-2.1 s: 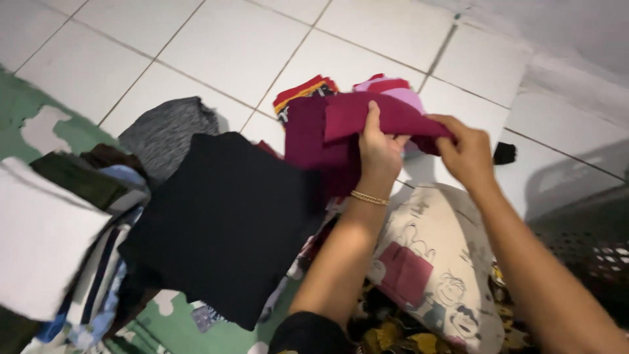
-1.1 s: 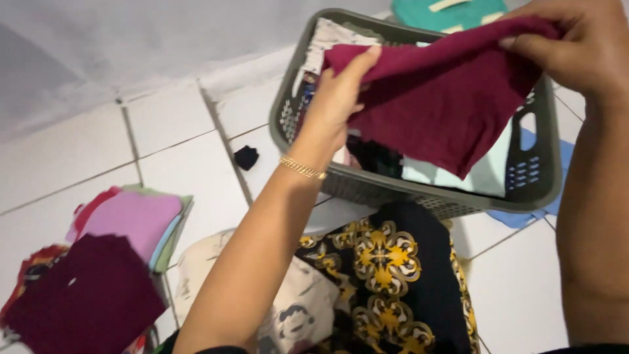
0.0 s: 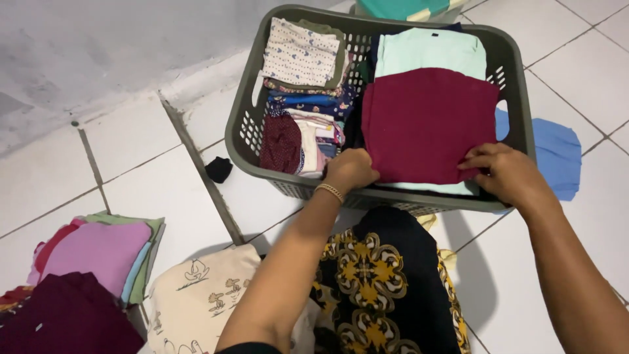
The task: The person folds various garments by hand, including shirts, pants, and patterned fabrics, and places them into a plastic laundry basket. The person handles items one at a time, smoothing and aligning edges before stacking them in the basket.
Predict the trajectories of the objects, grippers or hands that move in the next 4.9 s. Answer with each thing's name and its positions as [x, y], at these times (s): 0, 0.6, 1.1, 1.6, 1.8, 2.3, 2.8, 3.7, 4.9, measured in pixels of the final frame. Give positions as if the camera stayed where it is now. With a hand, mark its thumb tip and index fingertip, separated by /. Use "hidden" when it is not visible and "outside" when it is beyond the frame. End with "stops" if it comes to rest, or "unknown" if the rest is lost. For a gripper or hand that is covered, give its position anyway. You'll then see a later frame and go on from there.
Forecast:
dark plum shirt with small label: [64, 320] [64, 320] [64, 320] [64, 320] [64, 320] [61, 321] [119, 217] [479, 3] [435, 109]
left hand: [374, 174]/[365, 175] [322, 160]/[314, 151] [155, 268]/[152, 264] [121, 327]/[139, 316] [106, 323]/[120, 319] outside/[50, 341] [20, 256]/[55, 231] [437, 12]/[440, 7] [426, 176]/[417, 173]
right hand: [478, 179]/[459, 169] [407, 165]/[409, 156] [237, 230]/[231, 219] [159, 313]/[149, 310] [151, 322]/[95, 320] [109, 281]/[73, 297] [122, 198]/[84, 200] [551, 10]/[540, 1] [429, 130]/[451, 82]

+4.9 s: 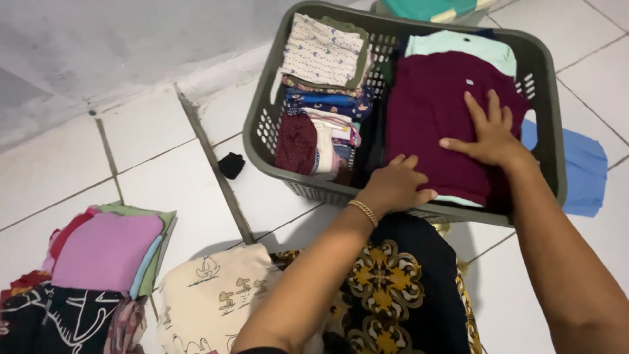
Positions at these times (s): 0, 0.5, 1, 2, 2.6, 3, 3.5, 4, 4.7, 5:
dark plum shirt with small label: [450, 123] [365, 150] stops
black garment with white cat print: [61, 320] [61, 320] [61, 320] [61, 320] [61, 320] [44, 310] outside [95, 230] [130, 221] [130, 221]
red and orange patterned towel: [22, 284] [22, 284] [22, 284] [22, 284] [22, 284] [22, 284] [103, 277] [82, 286] [23, 301] [22, 285]
left hand: [436, 192]/[427, 186] [350, 201]/[346, 184] [141, 295]/[144, 289] [57, 345]/[100, 328] [65, 344]/[94, 309] outside/[70, 329] [78, 329]/[112, 315] [36, 334]/[41, 347] outside outside

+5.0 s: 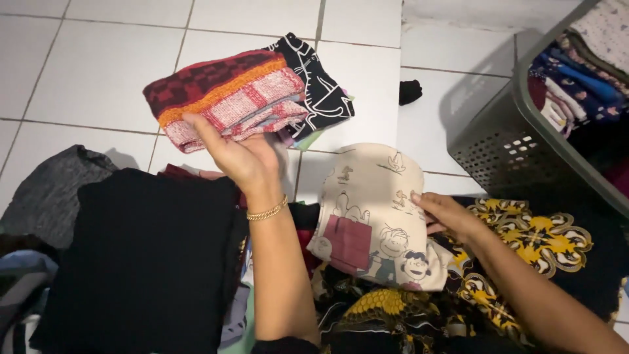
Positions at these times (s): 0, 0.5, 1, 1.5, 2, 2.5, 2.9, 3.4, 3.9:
red and orange patterned towel: [226, 98] [252, 92] [259, 88] [370, 62] [471, 25] outside outside outside outside
cream Snoopy shirt: [378, 216] [386, 205] [464, 158] outside outside outside stops
left hand: [185, 101]/[189, 95] [210, 103]/[217, 85] [231, 106]/[235, 67] [390, 75]/[400, 26] [532, 24]/outside unknown
right hand: [410, 195]/[410, 208] [400, 203]/[401, 184] [497, 135]/[524, 107] outside outside outside outside outside outside

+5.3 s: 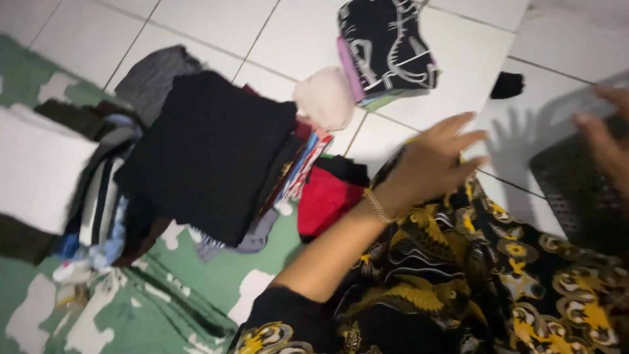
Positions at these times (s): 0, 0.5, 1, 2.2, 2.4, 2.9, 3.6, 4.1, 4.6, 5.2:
stack of red and black underwear: [329, 197] [329, 197] [344, 189] outside [614, 129] outside outside outside outside outside
left hand: [486, 163]/[486, 136] [314, 209]/[299, 194] [346, 196]/[343, 186] [544, 147]/[536, 121] [546, 125]/[537, 111] [573, 148]/[546, 124] outside outside outside outside
right hand: [583, 115]/[594, 91] [390, 142]/[385, 124] [410, 157]/[408, 142] outside outside/[605, 108] [619, 153]/outside outside outside outside outside

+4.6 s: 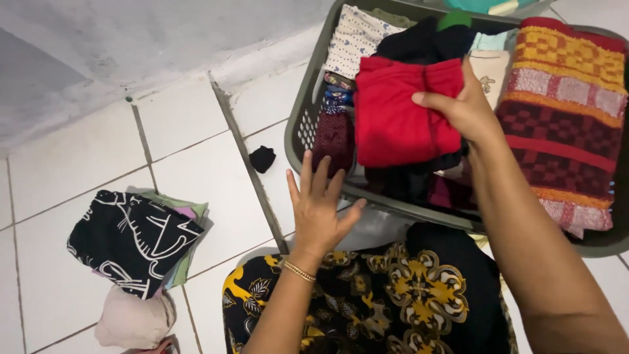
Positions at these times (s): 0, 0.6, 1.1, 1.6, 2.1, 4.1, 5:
stack of red and black underwear: [411, 103] [374, 157] [338, 205] [378, 177] [322, 227] hidden [583, 76]
left hand: [363, 200]/[343, 174] [360, 166]/[326, 147] [327, 208]/[309, 193] [360, 224]/[333, 189] [303, 238]/[300, 211] [379, 221]/[381, 206] [371, 226]/[375, 219]
right hand: [415, 97]/[435, 58] [377, 150]/[401, 117] [350, 307]/[340, 209] [397, 186]/[405, 182] [341, 269]/[355, 204] unknown

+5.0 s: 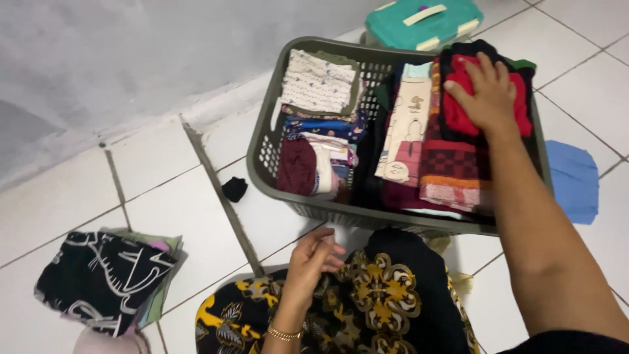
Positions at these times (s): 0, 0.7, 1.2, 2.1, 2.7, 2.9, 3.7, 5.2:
left hand: [329, 238]/[335, 232] [244, 306]/[250, 295] outside outside outside outside outside outside
right hand: [446, 81]/[463, 60] [343, 126]/[342, 100] [200, 263]/[191, 249] outside outside outside outside outside

